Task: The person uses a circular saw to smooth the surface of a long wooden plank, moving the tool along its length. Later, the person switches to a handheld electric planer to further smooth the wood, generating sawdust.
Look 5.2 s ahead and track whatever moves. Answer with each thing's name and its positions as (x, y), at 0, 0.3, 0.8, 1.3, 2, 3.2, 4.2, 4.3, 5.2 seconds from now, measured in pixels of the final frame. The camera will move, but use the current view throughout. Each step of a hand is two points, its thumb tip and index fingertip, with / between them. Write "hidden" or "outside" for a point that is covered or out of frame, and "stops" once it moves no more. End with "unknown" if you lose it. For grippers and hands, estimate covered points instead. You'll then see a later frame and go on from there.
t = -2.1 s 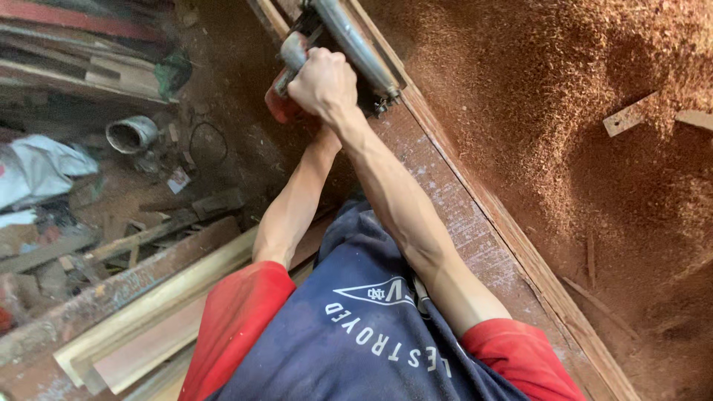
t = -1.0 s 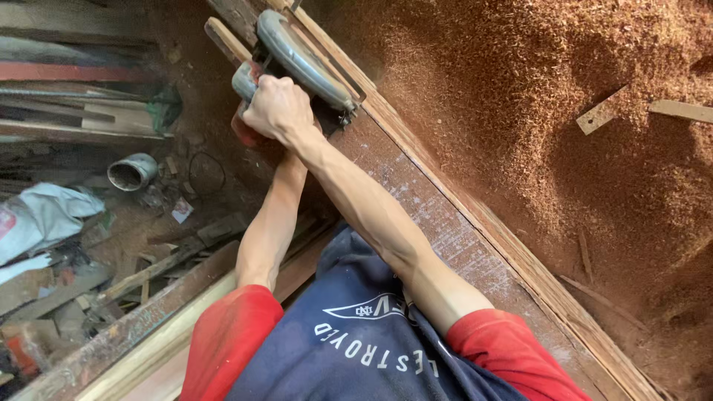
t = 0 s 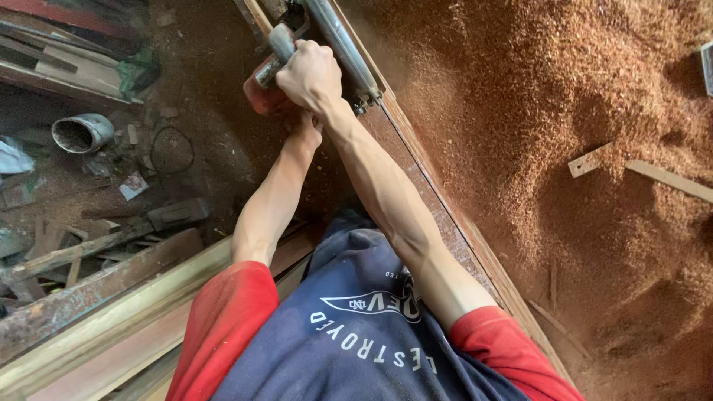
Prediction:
red and grey circular saw: (312, 58) (305, 53) (298, 50) (294, 34) (292, 37) outside outside outside outside
long reddish wooden plank with whitish patches: (423, 200) (420, 198) (416, 193) (406, 186) (461, 279) (466, 333) (551, 370) (560, 373) (439, 357)
left hand: (305, 93)/(311, 93) (302, 91)/(308, 91) (303, 89)/(307, 90) (299, 80)/(304, 85) (302, 119)/(307, 116) (361, 174)/(315, 172) (301, 229)/(306, 212) (298, 251)/(304, 230) (357, 376)/(341, 351)
right hand: (299, 71)/(297, 62) (297, 61)/(292, 53) (294, 46)/(291, 36) (290, 37)/(284, 14) (283, 81)/(285, 43) outside outside outside outside

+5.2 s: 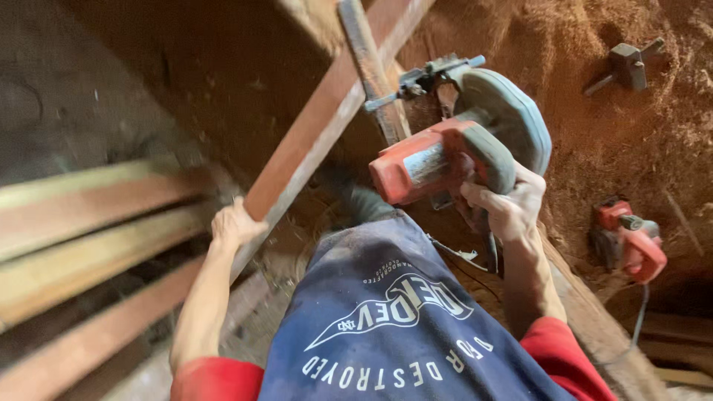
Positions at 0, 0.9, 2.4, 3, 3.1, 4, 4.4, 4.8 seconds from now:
red and grey circular saw: (462, 139) (560, 293) outside (710, 384) (699, 392) (669, 378) (654, 368) (643, 353)
long reddish wooden plank with whitish patches: (329, 106) (377, 224) (576, 325) (608, 332) stops
left hand: (265, 223)/(241, 205) (368, 287)/(359, 280) (544, 310)/(512, 313) (528, 313)/(513, 310) (531, 341)/(512, 322) (608, 389)/(578, 368) (590, 376)/(567, 359) (578, 368)/(554, 352)
right hand: (469, 190)/(473, 172) (571, 316)/(568, 298) outside outside/(712, 398) outside outside outside/(675, 397) (668, 393)/(660, 380)

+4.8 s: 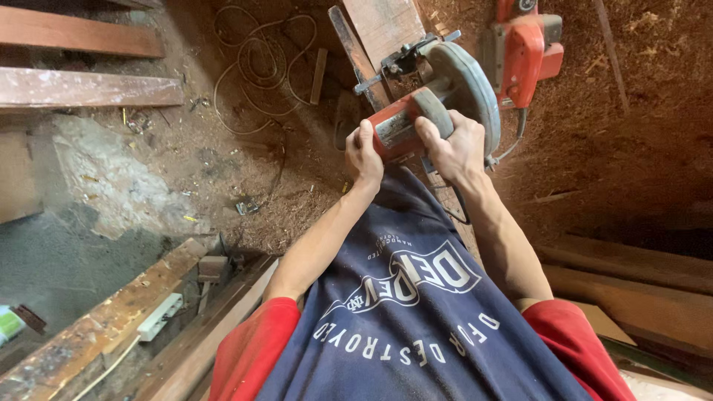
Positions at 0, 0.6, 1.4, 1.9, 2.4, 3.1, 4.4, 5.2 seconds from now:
red and grey circular saw: (435, 106) (429, 100) (421, 81) (417, 67) (411, 56) (405, 38) (389, 6) outside
left hand: (363, 123)/(364, 127) (354, 117)/(361, 123) (342, 99)/(355, 102) (336, 86)/(350, 88) (329, 74)/(343, 76) (317, 54)/(344, 45) (294, 25)/(318, 17) (293, 3)/(313, 22)
right hand: (420, 122)/(431, 126) (409, 122)/(426, 112) (399, 106)/(415, 94) (393, 91)/(409, 78) (388, 77)/(405, 64) (379, 56)/(399, 44) (366, 18)/(381, 8) outside

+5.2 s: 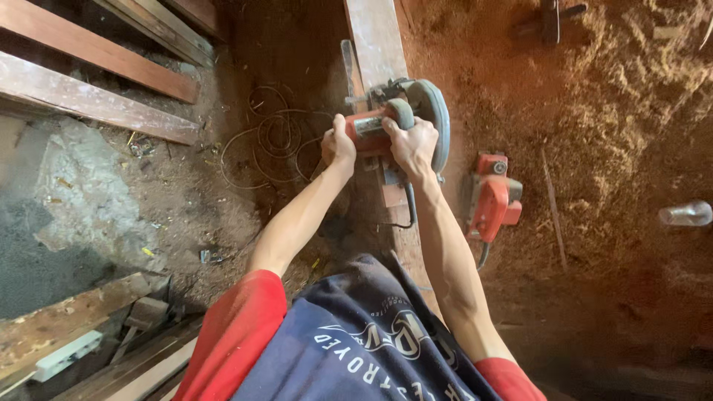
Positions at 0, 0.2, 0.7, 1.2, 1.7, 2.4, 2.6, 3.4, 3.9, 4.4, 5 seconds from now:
red and grey circular saw: (399, 125) (399, 119) (397, 109) (396, 101) (397, 92) (400, 70) (399, 65) (396, 47) (393, 36) (391, 23) outside
left hand: (338, 114)/(346, 129) (339, 111)/(345, 127) (339, 102)/(343, 120) (337, 94)/(341, 111) (337, 84)/(340, 100) (340, 66)/(343, 83) (339, 60)/(342, 78) (335, 42)/(336, 62) (331, 30)/(334, 51) (330, 18)/(333, 41) outside/(330, 20)
right hand: (386, 119)/(399, 124) (387, 118)/(398, 124) (383, 110)/(392, 115) (383, 99)/(391, 104) (382, 90)/(390, 96) (386, 67)/(394, 72) (387, 62)/(395, 68) (384, 41)/(392, 47) (381, 30)/(388, 32) (377, 16)/(384, 20) outside

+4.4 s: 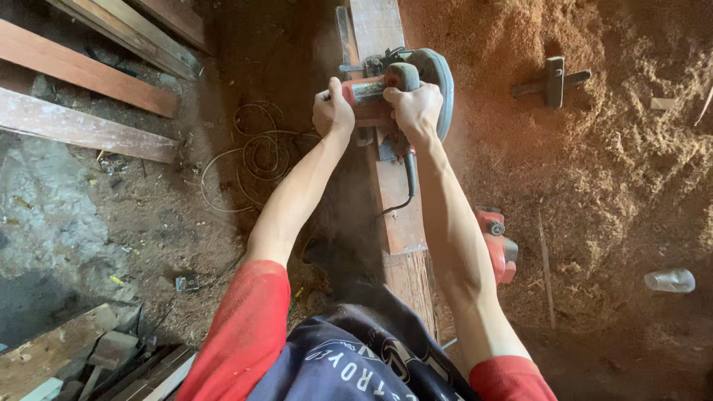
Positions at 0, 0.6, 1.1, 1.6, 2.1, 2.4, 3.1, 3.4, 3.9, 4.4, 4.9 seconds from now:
red and grey circular saw: (401, 91) (397, 65) (393, 41) (392, 27) outside outside outside outside outside outside outside
left hand: (335, 77)/(336, 95) (331, 51)/(333, 72) (327, 29)/(329, 50) (325, 10)/(326, 34) outside/(321, 10) outside outside outside outside outside outside
right hand: (389, 90)/(395, 93) (385, 63)/(390, 69) (379, 36)/(385, 43) (378, 19)/(386, 32) outside/(382, 1) outside outside outside outside outside outside

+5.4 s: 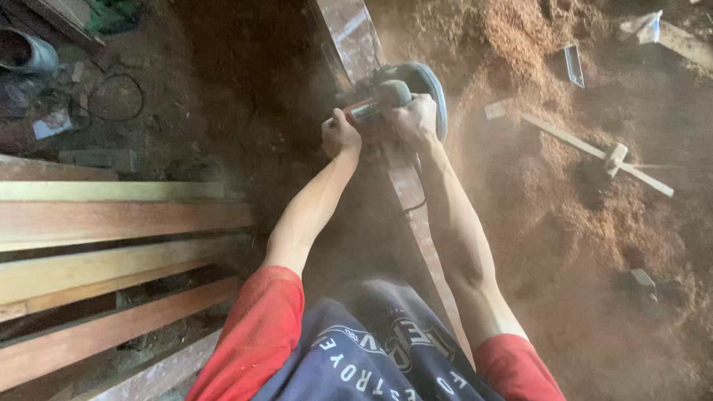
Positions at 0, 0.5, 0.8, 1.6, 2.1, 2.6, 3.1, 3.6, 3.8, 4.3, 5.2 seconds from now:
red and grey circular saw: (396, 100) (380, 70) (377, 67) (377, 42) (377, 43) (364, 61) (365, 67) (359, 55) (358, 57) (357, 38) (346, 13)
long reddish wooden plank with whitish patches: (409, 195) (409, 195) (409, 195) (393, 150) (421, 172) (385, 145) (458, 174) (458, 174) (458, 174) (458, 174) (428, 165)
left hand: (337, 107)/(338, 120) (317, 68)/(329, 84) (313, 63)/(327, 78) outside (357, 6)/outside (331, 7)/outside (316, 81)/(320, 94) (308, 54)/(307, 66) (306, 37)/(314, 43) (307, 96)/(315, 96) (303, 83)/(307, 85)
right hand: (386, 105)/(392, 104) (371, 67)/(376, 64) (375, 56)/(378, 46) (363, 53)/(371, 50) (358, 62)/(365, 54) (353, 81)/(359, 78) (353, 72)/(357, 67) (349, 60)/(351, 55) (344, 50)/(340, 39) (341, 34)/(339, 27) (331, 13)/(325, 4)

